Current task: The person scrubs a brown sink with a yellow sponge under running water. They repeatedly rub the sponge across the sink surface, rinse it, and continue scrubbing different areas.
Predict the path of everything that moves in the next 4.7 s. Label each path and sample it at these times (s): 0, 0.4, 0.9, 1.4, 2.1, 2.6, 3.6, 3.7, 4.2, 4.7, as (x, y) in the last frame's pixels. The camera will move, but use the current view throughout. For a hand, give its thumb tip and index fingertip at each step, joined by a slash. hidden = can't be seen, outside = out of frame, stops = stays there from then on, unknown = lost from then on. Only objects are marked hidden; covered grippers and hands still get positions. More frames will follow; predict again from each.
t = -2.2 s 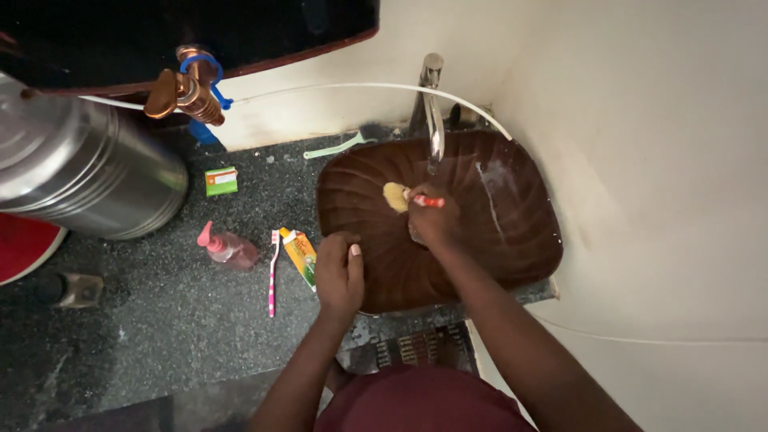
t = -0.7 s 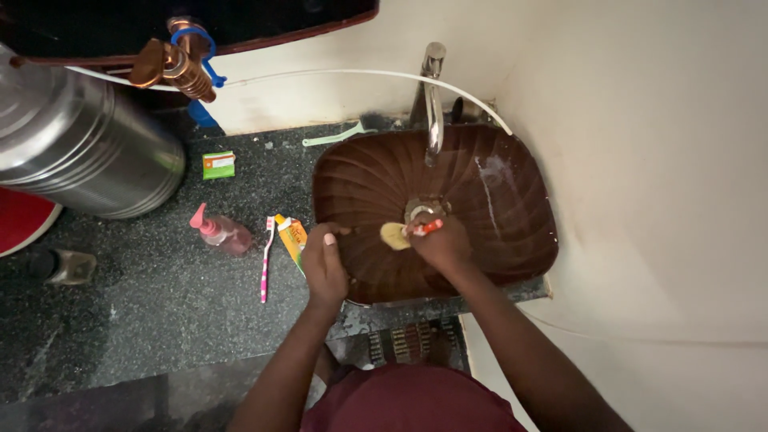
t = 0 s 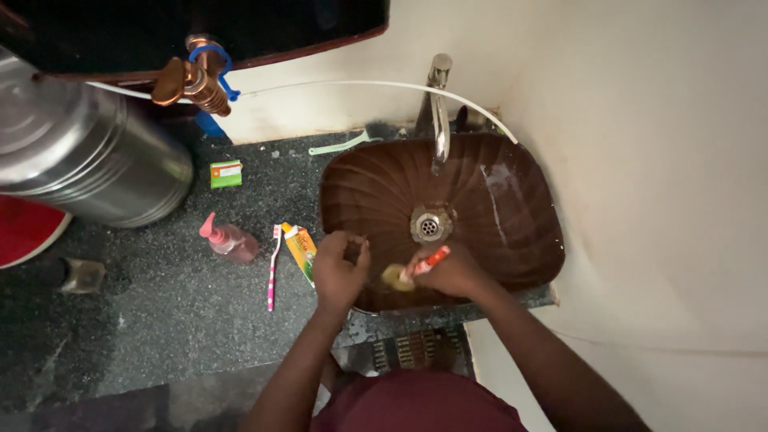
red-handled brush with yellow bristles: (414, 270) (425, 270) (456, 266) (438, 279) (413, 261) (385, 256) (381, 246) (376, 242) (371, 227) (372, 204)
left hand: (364, 244)/(356, 242) (390, 262)/(374, 260) (391, 260)/(376, 264) (348, 239)/(362, 244) (322, 248)/(337, 221) (319, 248)/(325, 215) (325, 250)/(325, 212) (327, 249)/(324, 211) (329, 248)/(327, 211) (335, 246)/(329, 213)
right hand: (411, 278)/(412, 272) (419, 282)/(422, 271) (448, 272)/(447, 262) (428, 287)/(436, 282) (402, 272)/(417, 275) (379, 264)/(376, 265) (373, 248)/(370, 249) (374, 243)/(370, 242) (368, 228)/(365, 225) (362, 209)/(361, 208)

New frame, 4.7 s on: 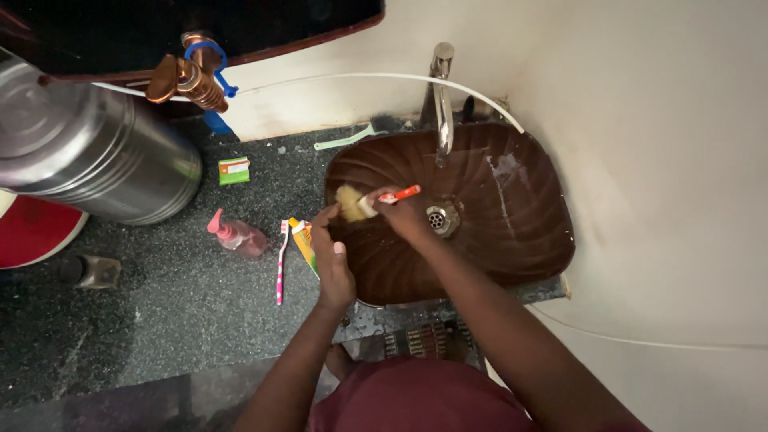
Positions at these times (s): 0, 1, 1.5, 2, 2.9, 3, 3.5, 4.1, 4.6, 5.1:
red-handled brush with yellow bristles: (378, 199) (398, 189) (400, 243) (518, 208) (386, 187) (409, 180) (483, 166) (356, 188) (393, 182) (481, 163)
left hand: (339, 241)/(333, 209) (350, 237)/(351, 218) (359, 234)/(361, 232) stops
right hand: (368, 204)/(368, 203) (397, 193)/(395, 188) (394, 249)/(392, 245) (512, 207)/(524, 214) (389, 198)/(380, 188) (419, 201)/(409, 185) (479, 175)/(475, 156) (353, 197)/(347, 190) (399, 203)/(386, 188) (477, 176)/(475, 160)

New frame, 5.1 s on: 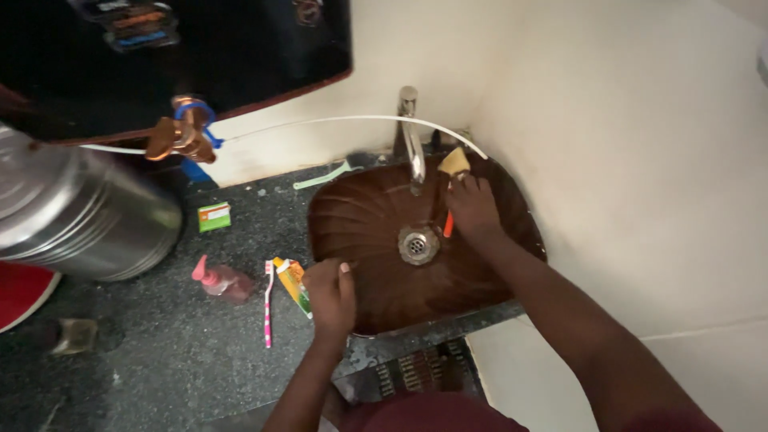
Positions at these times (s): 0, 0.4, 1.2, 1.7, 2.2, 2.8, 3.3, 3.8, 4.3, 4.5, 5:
red-handled brush with yellow bristles: (455, 188) (478, 184) (485, 258) (529, 193) (523, 214) (511, 200) (487, 202) (490, 198) (477, 192) (499, 205) (439, 199)
right hand: (452, 201)/(449, 186) (472, 195)/(471, 190) (478, 270)/(481, 277) (522, 188)/(525, 180) (514, 213)/(519, 205) (502, 197)/(509, 191) (478, 202)/(482, 192) (482, 197)/(488, 189) (471, 194)/(476, 186) (491, 205)/(495, 198) (429, 201)/(431, 192)

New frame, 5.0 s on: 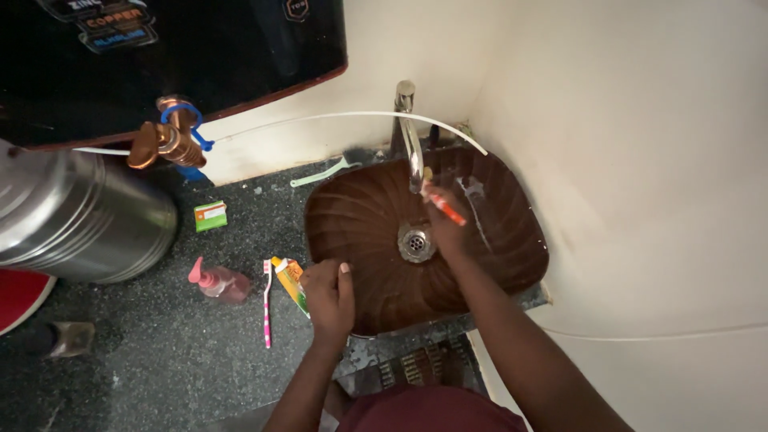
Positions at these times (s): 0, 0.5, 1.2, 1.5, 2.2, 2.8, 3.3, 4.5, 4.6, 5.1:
red-handled brush with yellow bristles: (439, 199) (420, 210) (373, 215) (439, 198) (391, 207) (386, 213) (422, 201) (465, 200) stops
right hand: (429, 201)/(430, 192) (419, 216)/(419, 204) (385, 222)/(383, 210) (434, 204)/(438, 188) (398, 212)/(394, 201) (389, 221)/(385, 208) (420, 210)/(419, 198) (452, 202)/(458, 189) (444, 212)/(449, 205) (454, 215)/(455, 207)

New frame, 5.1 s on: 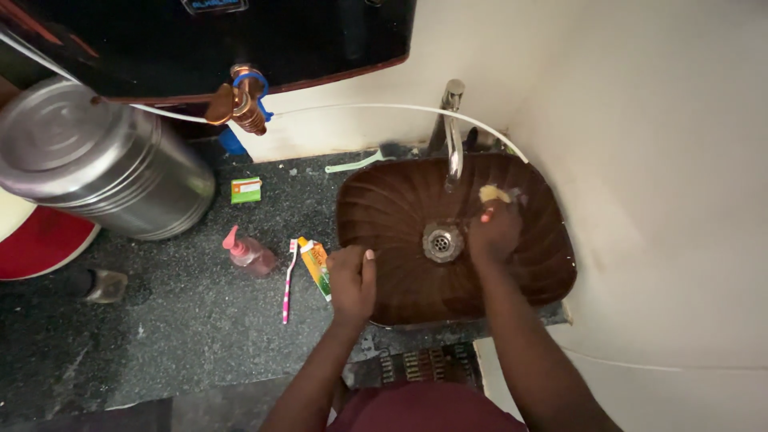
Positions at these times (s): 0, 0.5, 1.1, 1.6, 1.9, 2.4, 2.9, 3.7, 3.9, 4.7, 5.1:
red-handled brush with yellow bristles: (491, 204) (445, 220) (416, 235) (469, 277) (394, 239) (486, 264) (408, 217) (394, 242) (419, 252) (403, 272) (531, 258)
left hand: (370, 253)/(368, 263) (365, 252)/(373, 255) (366, 252)/(369, 260) (365, 251)/(369, 254) (366, 252)/(371, 255) (366, 252)/(370, 256) (361, 253)/(364, 248) stops
right hand: (483, 215)/(485, 207) (446, 230)/(445, 223) (417, 246)/(415, 244) (465, 275)/(460, 280) (394, 253)/(391, 246) (474, 260)/(487, 269) (407, 231)/(402, 224) (386, 231)/(385, 236) (413, 236)/(418, 241) (386, 265)/(389, 282) (518, 256)/(540, 252)

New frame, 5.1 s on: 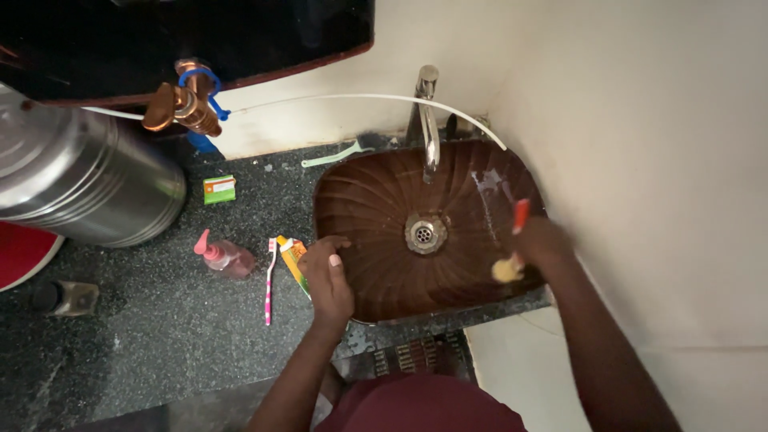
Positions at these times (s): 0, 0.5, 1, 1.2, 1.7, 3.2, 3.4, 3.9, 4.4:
red-handled brush with yellow bristles: (515, 244) (392, 274) (379, 278) (374, 242) (362, 240) (357, 198) (351, 215) (374, 201) (380, 202)
left hand: (334, 255)/(346, 244) (331, 257)/(341, 242) (325, 261)/(328, 238) (324, 261)/(327, 240) (325, 260)/(320, 237) (324, 256)/(321, 236) (325, 258)/(322, 237) (322, 257)/(326, 241) (326, 256)/(330, 242)
right hand: (502, 243)/(524, 238) (384, 268)/(383, 277) (372, 280)/(373, 282) (364, 251)/(362, 249) (352, 240)/(347, 241) (356, 202)/(355, 200) (351, 215)/(350, 215) (368, 201)/(368, 197) (384, 201)/(381, 199)

